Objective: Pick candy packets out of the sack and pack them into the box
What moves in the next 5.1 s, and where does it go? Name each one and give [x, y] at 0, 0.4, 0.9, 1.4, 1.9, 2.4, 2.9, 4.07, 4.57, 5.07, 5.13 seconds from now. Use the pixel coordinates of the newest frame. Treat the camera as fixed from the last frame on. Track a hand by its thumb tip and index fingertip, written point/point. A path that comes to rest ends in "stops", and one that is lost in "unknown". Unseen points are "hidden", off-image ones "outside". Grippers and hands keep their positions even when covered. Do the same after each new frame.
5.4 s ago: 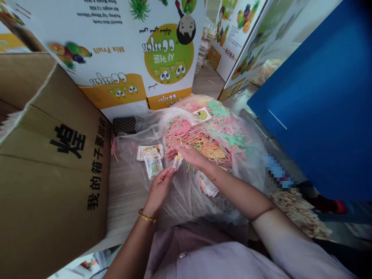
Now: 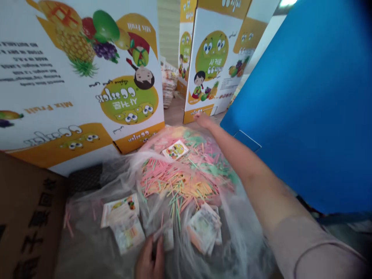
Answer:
white printed fruit candy carton: [220, 62] [214, 85] stops
small printed candy packet: hidden [143, 238] [157, 240] [165, 243] [162, 237] [149, 234] [149, 230] [154, 226] [156, 231] [164, 225] [163, 226]
bunch of colored candy sticks: hidden hidden hidden hidden hidden hidden [178, 180] [179, 176] [159, 221] [177, 209] [176, 211]
right hand: [191, 117]/[191, 118] [189, 182]/[191, 187] [185, 210]/[174, 201] [183, 197]/[178, 193] [191, 188]/[186, 180] [185, 185]/[184, 180] [176, 188]/[174, 184] [175, 181]/[171, 175] [156, 228]/[159, 223] [162, 212]/[162, 230] [160, 215]/[157, 233]

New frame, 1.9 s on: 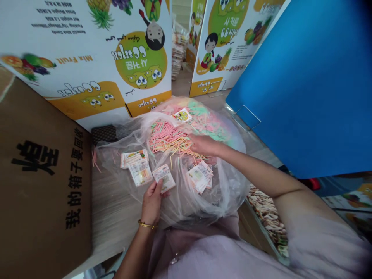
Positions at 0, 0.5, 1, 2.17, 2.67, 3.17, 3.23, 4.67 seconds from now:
small printed candy packet: [164, 178] [155, 175] [154, 174] [158, 169] [160, 173] [166, 170] [166, 170] [166, 174]
bunch of colored candy sticks: hidden hidden [179, 139] [180, 133] [163, 164] [178, 147] [177, 149] hidden
left hand: [163, 179]/[164, 177] [155, 177]/[156, 174] [153, 177]/[154, 174] [158, 175]/[159, 175] [157, 175]/[159, 174] [161, 177]/[165, 172] stops
right hand: [189, 147]/[186, 141] [184, 144]/[184, 141] [177, 145]/[176, 143] [177, 137]/[174, 134] [161, 166]/[163, 166] [166, 145]/[165, 162] [165, 148]/[162, 164] [158, 165]/[151, 165]

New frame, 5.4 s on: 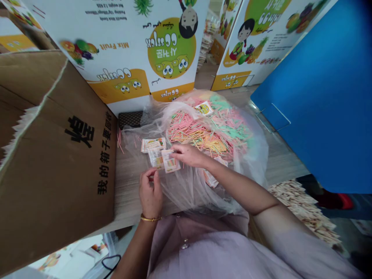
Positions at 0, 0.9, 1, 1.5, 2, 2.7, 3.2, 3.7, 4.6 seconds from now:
small printed candy packet: [171, 160] [157, 158] stops
small printed candy packet: hidden hidden hidden [214, 169] [218, 165] [185, 168] [178, 161] [177, 157] [177, 150]
bunch of colored candy sticks: hidden hidden hidden hidden hidden hidden hidden [187, 115] [191, 138]
left hand: [158, 173]/[158, 169] [176, 179]/[172, 168] [176, 179]/[172, 168] [182, 180]/[183, 169] [199, 180]/[199, 164] [183, 165]/[184, 168] [177, 162]/[178, 162] [175, 158]/[177, 159] [178, 154]/[176, 156]
right hand: [168, 156]/[169, 158] [183, 159]/[184, 159] [182, 164]/[181, 163] [219, 153]/[225, 154] [226, 154]/[221, 154] [184, 130]/[180, 127] [183, 126]/[179, 125] [181, 112]/[185, 119] [184, 139]/[185, 144]

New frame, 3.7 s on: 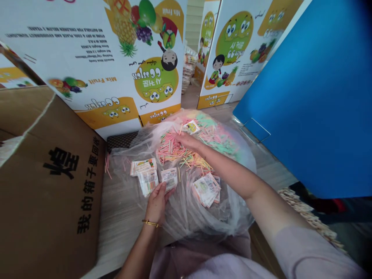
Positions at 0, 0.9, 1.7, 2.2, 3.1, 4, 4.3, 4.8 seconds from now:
small printed candy packet: [169, 179] [169, 172] [178, 173] [176, 175] [175, 174] [175, 177] [174, 180] [158, 188]
bunch of colored candy sticks: [176, 136] [180, 159] [185, 153] [185, 156] hidden hidden hidden hidden
left hand: [166, 181]/[169, 181] [170, 177]/[168, 178] [174, 180]/[174, 178] [174, 180]/[174, 179] [172, 179]/[172, 178] [178, 184]/[176, 176] [177, 186]/[176, 178] [154, 203]/[153, 195]
right hand: [170, 134]/[174, 140] [174, 162]/[175, 165] [191, 134]/[187, 152] [187, 146]/[184, 163] [170, 159]/[164, 169] [173, 161]/[164, 159] [170, 172]/[163, 167] [154, 183]/[152, 180]

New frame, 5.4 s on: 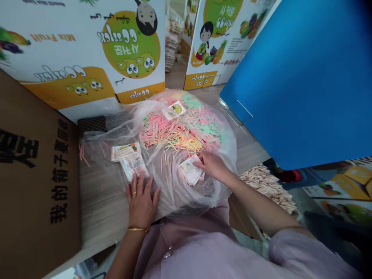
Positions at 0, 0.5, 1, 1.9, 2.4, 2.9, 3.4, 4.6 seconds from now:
small printed candy packet: [191, 168] [182, 163] [153, 174] [156, 162] [155, 159] [160, 159] [162, 160] [160, 164]
bunch of colored candy sticks: hidden hidden hidden [178, 133] [162, 155] [173, 136] [170, 138] hidden
left hand: [158, 189]/[154, 177] [166, 180]/[158, 163] [153, 170]/[154, 171] [155, 162]/[157, 163] [157, 163]/[157, 164] [157, 165]/[158, 162] stops
right hand: [196, 159]/[200, 159] [188, 160]/[188, 163] [183, 142]/[181, 141] [174, 135]/[176, 142] [160, 157]/[159, 156] [165, 131]/[169, 138] [163, 136]/[162, 151] [154, 148]/[147, 151]

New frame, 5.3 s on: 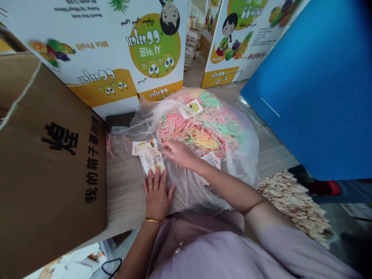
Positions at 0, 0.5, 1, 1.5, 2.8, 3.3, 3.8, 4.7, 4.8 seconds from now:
small printed candy packet: hidden [207, 161] [186, 165] [177, 160] [181, 157] [182, 155] [181, 160] [152, 164] [156, 164]
bunch of colored candy sticks: hidden hidden hidden hidden [194, 137] [188, 144] hidden hidden hidden
left hand: [172, 185]/[166, 172] [177, 173]/[176, 162] [185, 165]/[186, 167] [176, 162]/[177, 163] [177, 162]/[179, 159] [178, 162]/[181, 159] [177, 161]/[180, 160] [169, 185]/[166, 175] [173, 185]/[169, 173]
right hand: [165, 151]/[164, 152] [215, 156]/[213, 154] [202, 142]/[200, 145] [200, 134]/[198, 131] [188, 126]/[189, 142] [181, 138]/[172, 153] [177, 146]/[169, 152] [158, 159]/[158, 157] [172, 148]/[171, 149]

